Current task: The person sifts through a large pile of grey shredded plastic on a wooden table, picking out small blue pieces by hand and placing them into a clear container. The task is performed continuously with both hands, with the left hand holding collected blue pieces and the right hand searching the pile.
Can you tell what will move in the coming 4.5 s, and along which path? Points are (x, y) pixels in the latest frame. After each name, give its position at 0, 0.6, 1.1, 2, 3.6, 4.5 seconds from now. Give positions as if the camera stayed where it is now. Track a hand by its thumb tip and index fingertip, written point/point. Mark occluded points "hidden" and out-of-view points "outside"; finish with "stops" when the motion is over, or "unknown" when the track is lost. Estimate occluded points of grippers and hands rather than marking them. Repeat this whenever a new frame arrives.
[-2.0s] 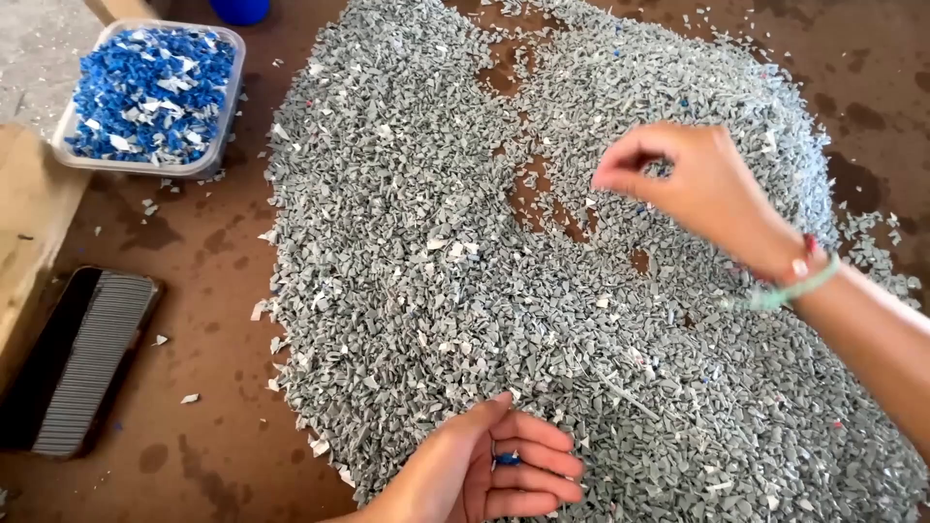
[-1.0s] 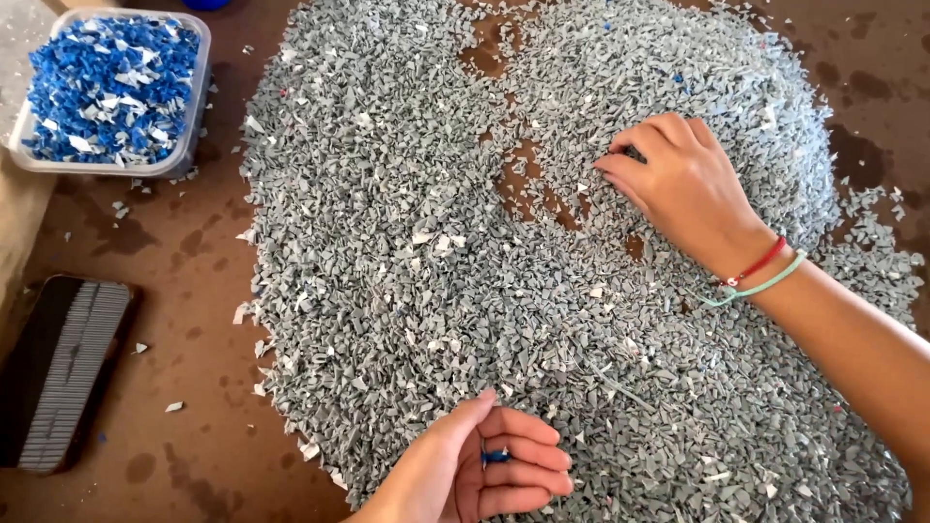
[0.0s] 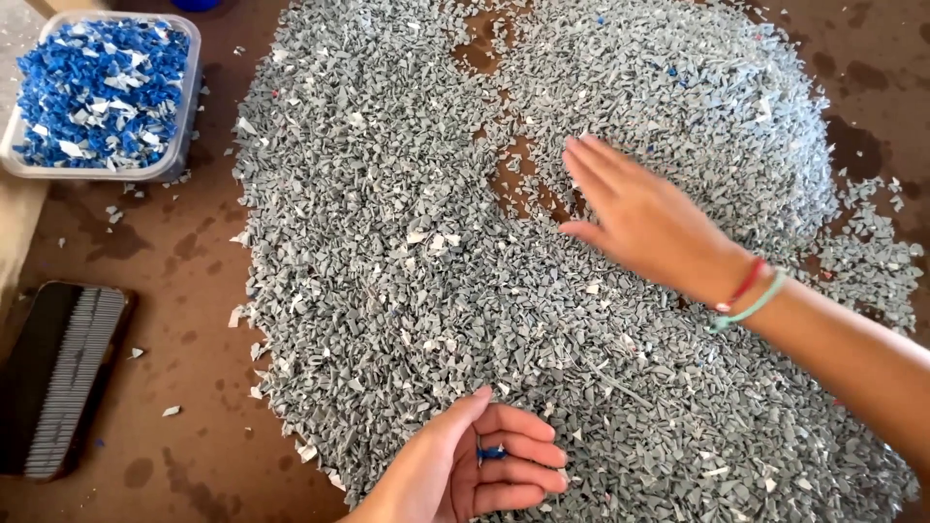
left hand: (487, 388)/(549, 428) (486, 383)/(547, 431) (485, 385)/(547, 430) (493, 389)/(549, 436) (502, 369)/(564, 421) (491, 396)/(550, 436)
right hand: (560, 229)/(561, 155) (582, 329)/(543, 221) (592, 173)/(580, 154) (609, 286)/(573, 275) unknown

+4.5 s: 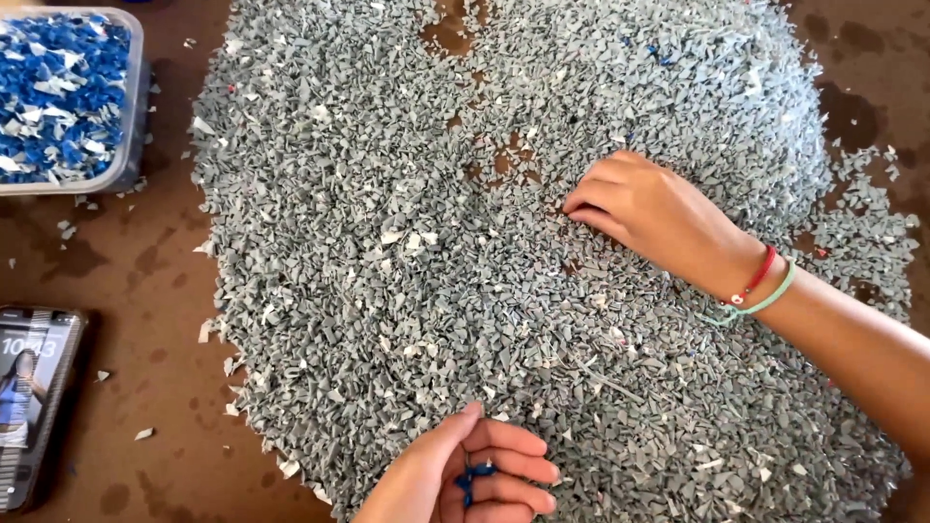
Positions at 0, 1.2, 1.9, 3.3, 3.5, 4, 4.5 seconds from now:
right hand: (576, 224)/(571, 213) (510, 447)/(534, 438) (503, 240)/(497, 138) (554, 301)/(547, 313) outside/(478, 496) (510, 239)/(479, 195) (540, 190)/(516, 166)

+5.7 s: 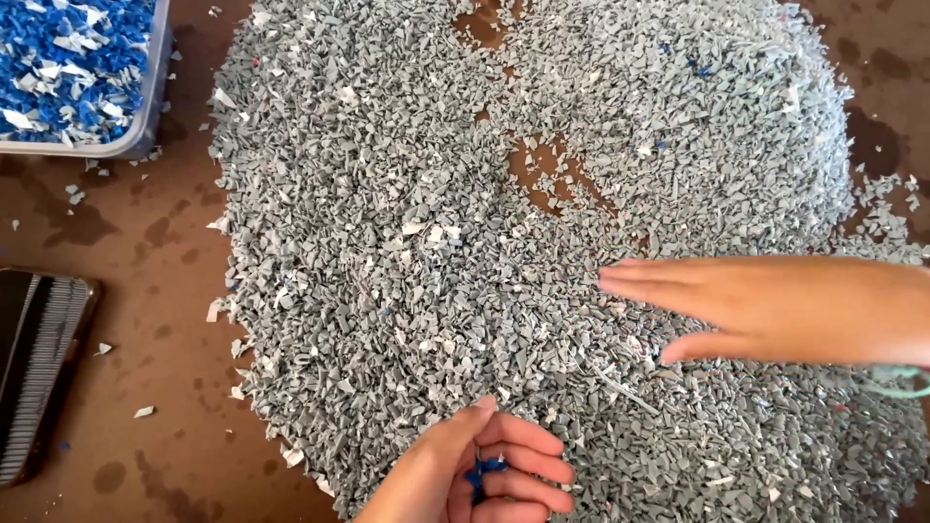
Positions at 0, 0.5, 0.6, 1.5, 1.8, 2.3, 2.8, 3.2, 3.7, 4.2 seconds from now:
left hand: (494, 390)/(557, 446) (492, 388)/(556, 446) (491, 389)/(555, 446) (489, 393)/(554, 445) (488, 392)/(552, 444) (486, 391)/(550, 439) (497, 403)/(532, 433) (489, 396)/(551, 447) (489, 401)/(557, 442) (489, 396)/(558, 442)
right hand: (658, 359)/(604, 280) (681, 213)/(655, 197) (667, 225)/(653, 211) (641, 229)/(653, 232) (640, 239)/(639, 233) (636, 229)/(642, 224) outside/(562, 498) (512, 330)/(480, 301) (448, 217)/(452, 109) (535, 233)/(499, 160)

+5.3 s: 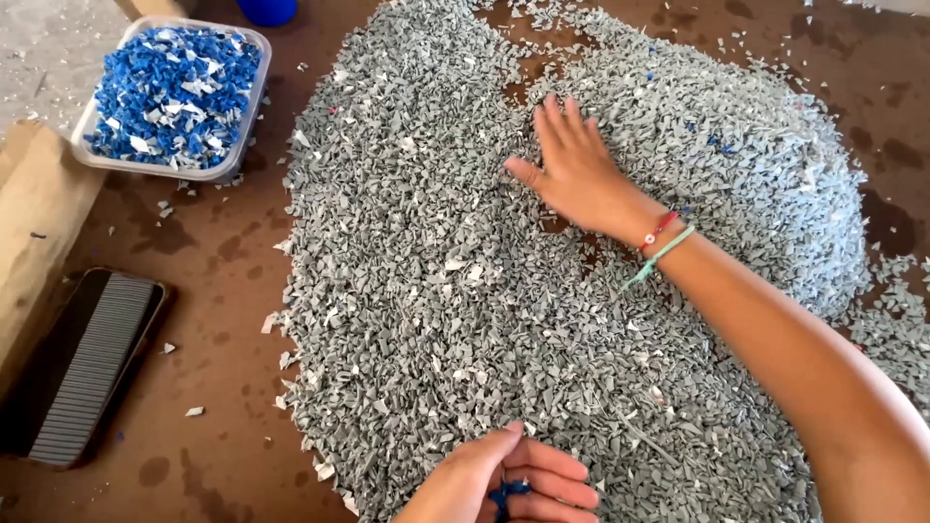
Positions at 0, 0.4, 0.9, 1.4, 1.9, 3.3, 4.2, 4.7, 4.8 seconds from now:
left hand: (520, 420)/(584, 472) (518, 419)/(581, 472) (519, 419)/(583, 473) (520, 418)/(581, 472) (520, 417)/(580, 470) (539, 432)/(586, 482) (520, 419)/(583, 470) (521, 420)/(554, 459) (525, 428)/(517, 447)
right hand: (512, 158)/(537, 103) (562, 88)/(563, 83) (554, 86)/(557, 81) (557, 73)/(566, 78) (566, 83)/(568, 79) (551, 378)/(546, 404) (582, 163)/(581, 154) (548, 401)/(562, 413) outside

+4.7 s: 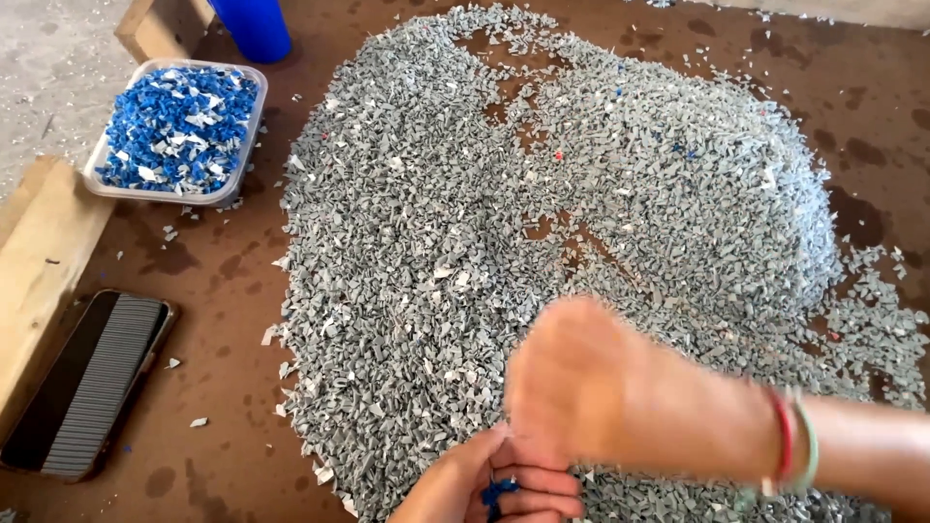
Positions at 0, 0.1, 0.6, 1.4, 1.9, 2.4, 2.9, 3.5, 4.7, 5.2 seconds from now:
left hand: (509, 421)/(542, 458) (513, 429)/(506, 447) (508, 423)/(569, 467) (504, 420)/(564, 463) (503, 417)/(560, 469) stops
right hand: (527, 395)/(542, 406) (502, 507)/(523, 501) (539, 181)/(535, 163) (535, 347)/(502, 256) (629, 346)/(611, 248) (677, 432)/(606, 326) (661, 258)/(641, 245) (637, 247)/(632, 225) (642, 254)/(631, 260) (625, 291)/(614, 312)

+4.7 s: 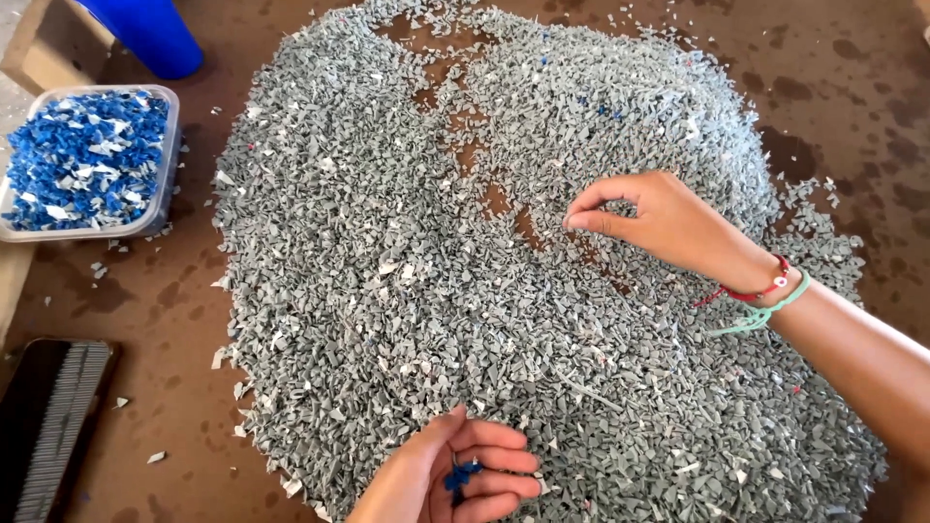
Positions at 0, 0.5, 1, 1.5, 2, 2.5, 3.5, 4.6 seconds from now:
left hand: (460, 403)/(522, 441) (459, 404)/(521, 441) (465, 401)/(520, 434) (460, 400)/(530, 435) (479, 414)/(523, 438) (481, 420)/(527, 451) (489, 399)/(541, 444) (483, 401)/(533, 438)
right hand: (571, 222)/(566, 229) (559, 261)/(554, 283) (485, 426)/(503, 430) (478, 403)/(510, 411) (457, 479)/(497, 450) (523, 435)/(535, 441) (615, 289)/(629, 298) (608, 317)/(661, 313)

